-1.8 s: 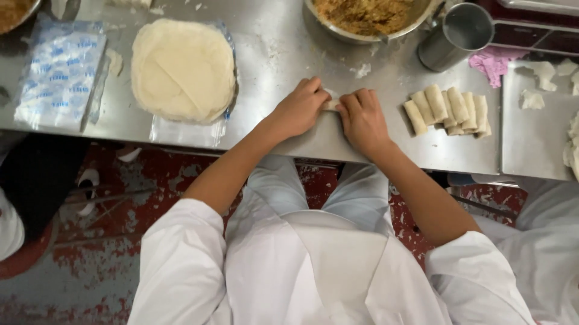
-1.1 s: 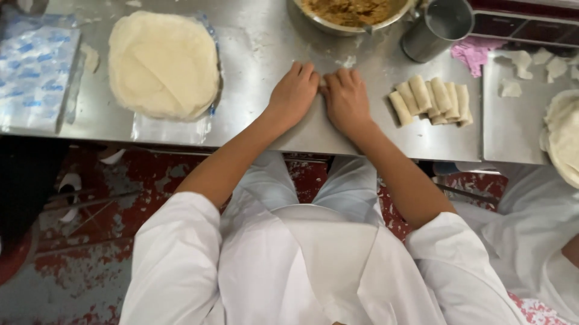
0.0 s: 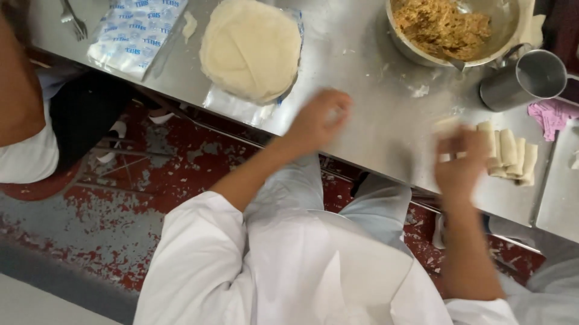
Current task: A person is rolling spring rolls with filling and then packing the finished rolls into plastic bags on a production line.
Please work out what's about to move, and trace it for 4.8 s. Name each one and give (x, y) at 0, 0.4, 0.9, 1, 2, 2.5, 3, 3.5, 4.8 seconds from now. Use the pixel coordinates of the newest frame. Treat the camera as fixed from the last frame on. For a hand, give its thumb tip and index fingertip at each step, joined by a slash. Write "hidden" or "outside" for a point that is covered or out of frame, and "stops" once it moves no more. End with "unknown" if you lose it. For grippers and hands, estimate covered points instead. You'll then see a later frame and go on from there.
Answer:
spring roll: (448, 126) (522, 140) hidden hidden hidden hidden hidden hidden hidden
spring roll wrapper: (252, 50) (255, 48) (383, 139) (431, 121) (377, 136) (386, 138) (386, 138) (387, 137) (387, 129)
metal filling utensil: (457, 64) (457, 64) (457, 64) (457, 64) (457, 64) (476, 50) (463, 39) (456, 103) (479, 66)
left hand: (344, 115)/(347, 101) (251, 51)/(254, 59) (384, 103)/(370, 114) (388, 98)/(389, 102) (364, 169)/(374, 170) (376, 168)/(372, 166) (368, 164)/(379, 165) (371, 163)/(369, 171) (372, 155)/(372, 153)
right hand: (442, 137)/(450, 133) (509, 130)/(514, 128) (417, 151)/(402, 137) (437, 147)/(451, 145) (386, 121)/(390, 104) (508, 45)/(497, 50) (478, 39)/(470, 39) (509, 96)/(482, 110) (382, 163)/(385, 156)

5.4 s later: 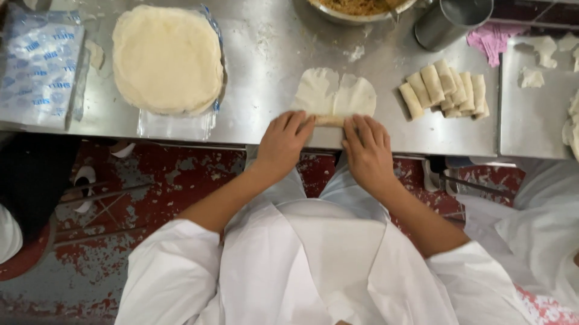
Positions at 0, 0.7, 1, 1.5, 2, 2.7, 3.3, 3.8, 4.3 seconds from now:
spring roll wrapper: (334, 101) (338, 101) (330, 97) (332, 98) (332, 91) (332, 85) (330, 83) (329, 131) (333, 128)
left hand: (302, 129)/(311, 121) (314, 118)/(324, 118) (318, 120)/(326, 118) (322, 123)/(326, 120) (323, 114)/(325, 115) (325, 88)/(323, 84) (324, 84)/(318, 84) (322, 125)/(318, 124) (329, 127)/(330, 119)
right hand: (347, 140)/(347, 121) (359, 128)/(356, 119) (337, 124)/(336, 114) (342, 124)/(343, 118) (338, 113)/(338, 109) (336, 85)/(347, 82) (333, 85)/(337, 79) (339, 123)/(344, 126) (331, 142)/(341, 121)

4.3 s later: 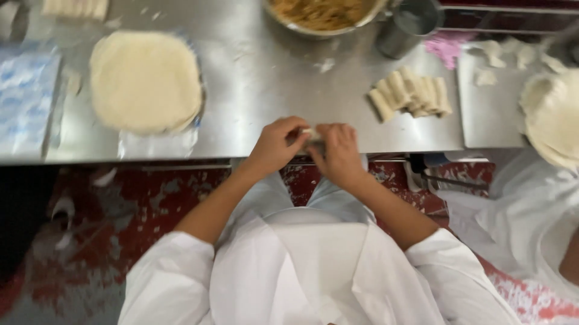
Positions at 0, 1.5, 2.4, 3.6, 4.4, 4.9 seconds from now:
clear plastic bag: hidden (174, 143) (281, 197) (312, 124) (333, 134) (330, 130)
left hand: (307, 135)/(308, 127) (152, 122)/(147, 129) (268, 121)/(268, 131) (329, 172)/(316, 160) (338, 169)/(345, 162) (362, 190)/(359, 192)
right hand: (312, 149)/(318, 129) (326, 118)/(321, 120) (320, 193)/(298, 159) (325, 145)/(340, 159) (349, 128)/(338, 111) (346, 116)/(337, 98)

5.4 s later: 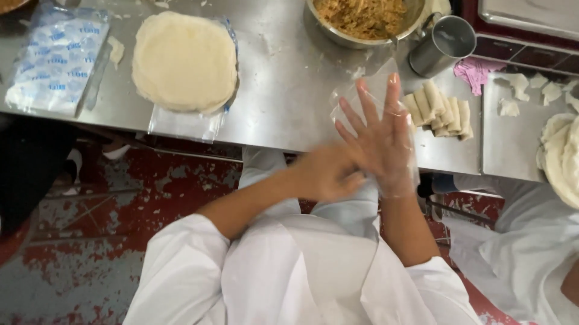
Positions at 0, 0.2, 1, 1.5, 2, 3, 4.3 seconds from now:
clear plastic bag: (375, 125) (374, 130) (311, 120) (321, 125) (306, 113) stops
bunch of four spring rolls: hidden hidden hidden (460, 116) (472, 110) (389, 120) (391, 124)
left hand: (357, 175)/(358, 167) (329, 111)/(316, 96) (294, 79)/(283, 61) (321, 98)/(326, 85) (347, 109)/(355, 102) (387, 115)/(400, 92) (391, 126)/(392, 116)
right hand: (402, 114)/(394, 84) (401, 119)/(385, 90) (473, 122)/(475, 124) (451, 125)/(469, 121) (469, 121)/(479, 115) (390, 136)/(402, 131) (408, 135)/(408, 127)

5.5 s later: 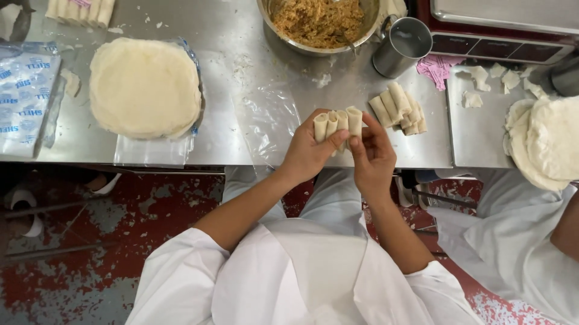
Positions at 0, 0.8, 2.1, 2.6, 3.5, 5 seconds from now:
clear plastic bag: (269, 125) (269, 125) (329, 125) (334, 143) (329, 145) (335, 147)
bunch of four spring rolls: (337, 125) (341, 132) (331, 139) (327, 131) (314, 131) (320, 128)
left hand: (346, 130)/(341, 119) (323, 137)/(317, 109) (347, 181)/(354, 176) (347, 197)/(355, 185) (318, 185)/(341, 172) (319, 166)/(330, 139)
right hand: (353, 139)/(364, 120) (367, 139)/(368, 112) (354, 146)/(337, 136) (330, 145)/(344, 125) (314, 150)/(321, 126) (389, 128)/(395, 126)

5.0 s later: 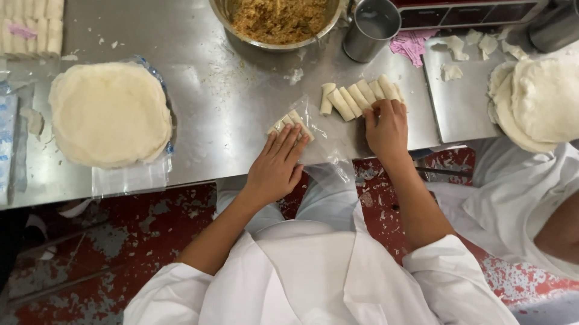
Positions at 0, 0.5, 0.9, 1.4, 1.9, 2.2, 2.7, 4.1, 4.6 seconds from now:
clear plastic bag: (315, 143) (313, 146) (313, 146) (313, 146) (313, 146) (313, 146) (313, 146) (304, 135) (308, 135)
pair of spring rolls: hidden hidden (297, 131) (322, 126) (343, 104) (397, 11) (392, 20) (319, 127) hidden
left hand: (302, 164)/(308, 135) (303, 139)/(305, 125) (301, 132)/(297, 127) (318, 137)/(313, 127) (306, 139)/(295, 111) (259, 137)/(262, 130) (266, 135)/(265, 137) (362, 159)/(360, 152) (344, 144)/(347, 140)
right hand: (368, 112)/(375, 109) (345, 132)/(349, 125) (369, 100)/(380, 97) (338, 129)/(335, 120) (339, 118)/(349, 90) (402, 24)/(402, 3) (404, 26)/(390, 16) (345, 158)/(344, 155) (334, 159)/(332, 150)

